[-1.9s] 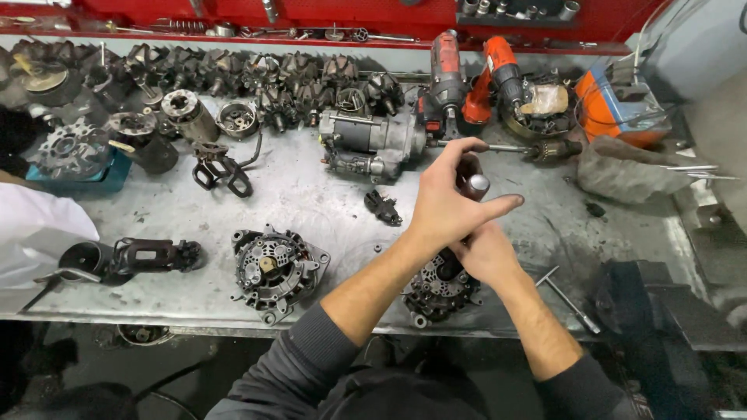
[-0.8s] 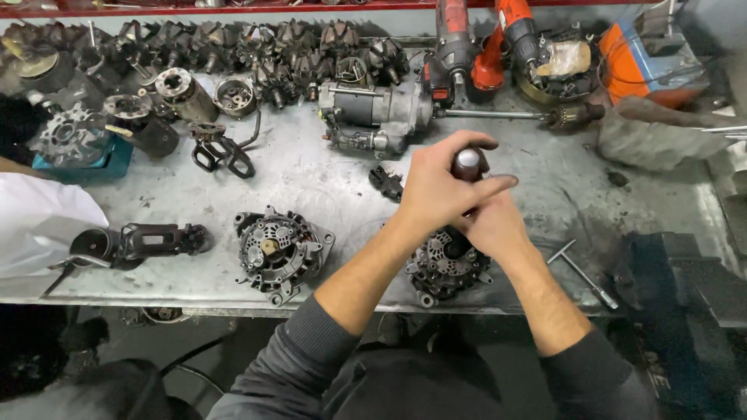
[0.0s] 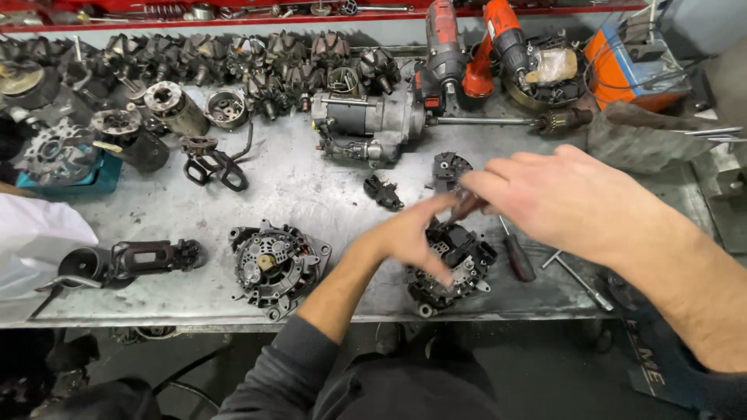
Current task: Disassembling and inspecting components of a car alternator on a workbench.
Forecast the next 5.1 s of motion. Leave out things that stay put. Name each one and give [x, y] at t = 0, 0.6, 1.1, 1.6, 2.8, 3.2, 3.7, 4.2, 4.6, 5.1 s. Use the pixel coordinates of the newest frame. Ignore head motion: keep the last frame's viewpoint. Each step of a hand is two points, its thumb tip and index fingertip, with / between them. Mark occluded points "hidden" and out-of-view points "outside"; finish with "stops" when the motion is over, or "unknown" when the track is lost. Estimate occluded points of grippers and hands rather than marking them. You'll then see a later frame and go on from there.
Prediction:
large screwdriver with dark red metal-capped handle: [469, 205] [464, 214] [459, 211] [503, 229] [521, 250] [521, 260] [518, 253] [525, 268] [539, 279] [525, 268]
alternator with black regulator: [449, 266] [449, 266] [440, 273] [442, 269] [444, 269] [445, 274] [459, 278] stops
left hand: [449, 278]/[457, 209] [442, 240]/[445, 227] [453, 262]/[440, 211] [463, 287]/[457, 230] [488, 283]/[483, 268] [506, 298]/[504, 249] [523, 269]/[569, 221] [549, 296]/[590, 256] [564, 314]/[586, 252] [540, 296]/[563, 264]
right hand: [495, 214]/[465, 177] [470, 222]/[477, 185] [467, 213]/[479, 180] [511, 237]/[514, 200] [537, 258]/[574, 233] [523, 267]/[569, 254] [513, 295]/[510, 261] [494, 292]/[492, 282] stops

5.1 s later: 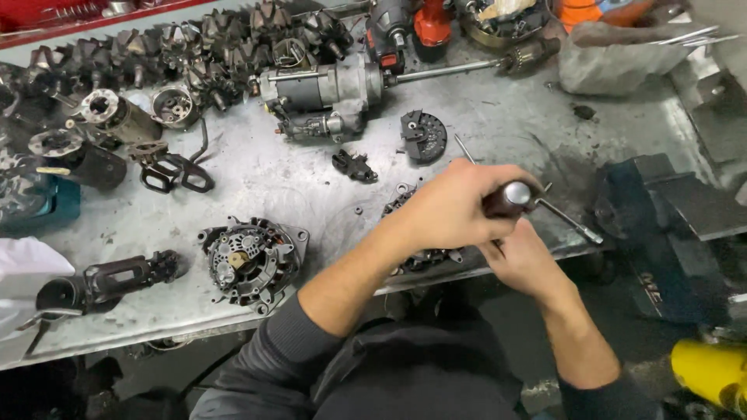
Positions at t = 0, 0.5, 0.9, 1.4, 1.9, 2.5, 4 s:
large screwdriver with dark red metal-capped handle: [500, 204] [481, 199] [513, 207] [497, 201] [507, 205] [480, 209] [474, 211]
left hand: [514, 230]/[534, 192] [512, 213]/[511, 189] [512, 230]/[508, 188] [527, 229]/[525, 182] [512, 236]/[540, 185] [486, 239]/[504, 219] [488, 248]/[488, 217]
right hand: [477, 237]/[474, 221] [468, 234]/[475, 230] [470, 237]/[473, 216] [469, 233]/[475, 221] [469, 238]/[479, 236] [554, 229]/[543, 165] [497, 230]/[517, 194]

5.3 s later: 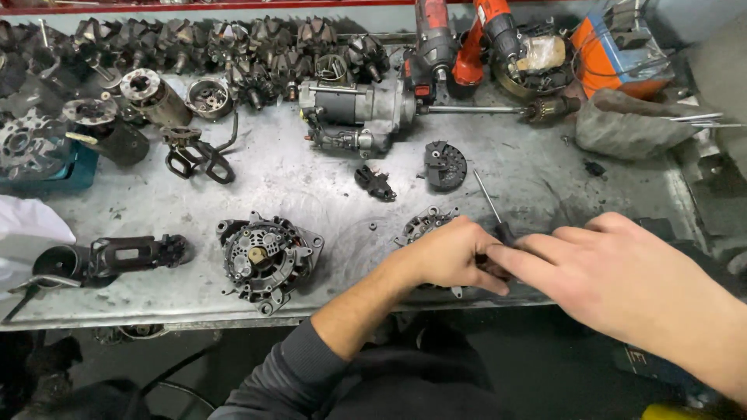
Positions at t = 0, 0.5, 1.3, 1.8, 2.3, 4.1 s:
large screwdriver with dark red metal-capped handle: [495, 257] [498, 267] [508, 264] [532, 286] [560, 282] [444, 220]
alternator with black regulator: [435, 249] [435, 249] [443, 258] [455, 270] [456, 269] [446, 289]
left hand: [503, 293]/[509, 269] [487, 287]/[514, 264] [470, 295]/[495, 248] [455, 307]/[458, 231] [458, 301]/[449, 228] [457, 291]/[446, 242]
right hand: [533, 279]/[514, 242] [521, 286]/[548, 251] [515, 284]/[530, 254] [521, 287]/[522, 303] [650, 302]/[630, 314] [494, 254]/[507, 247]

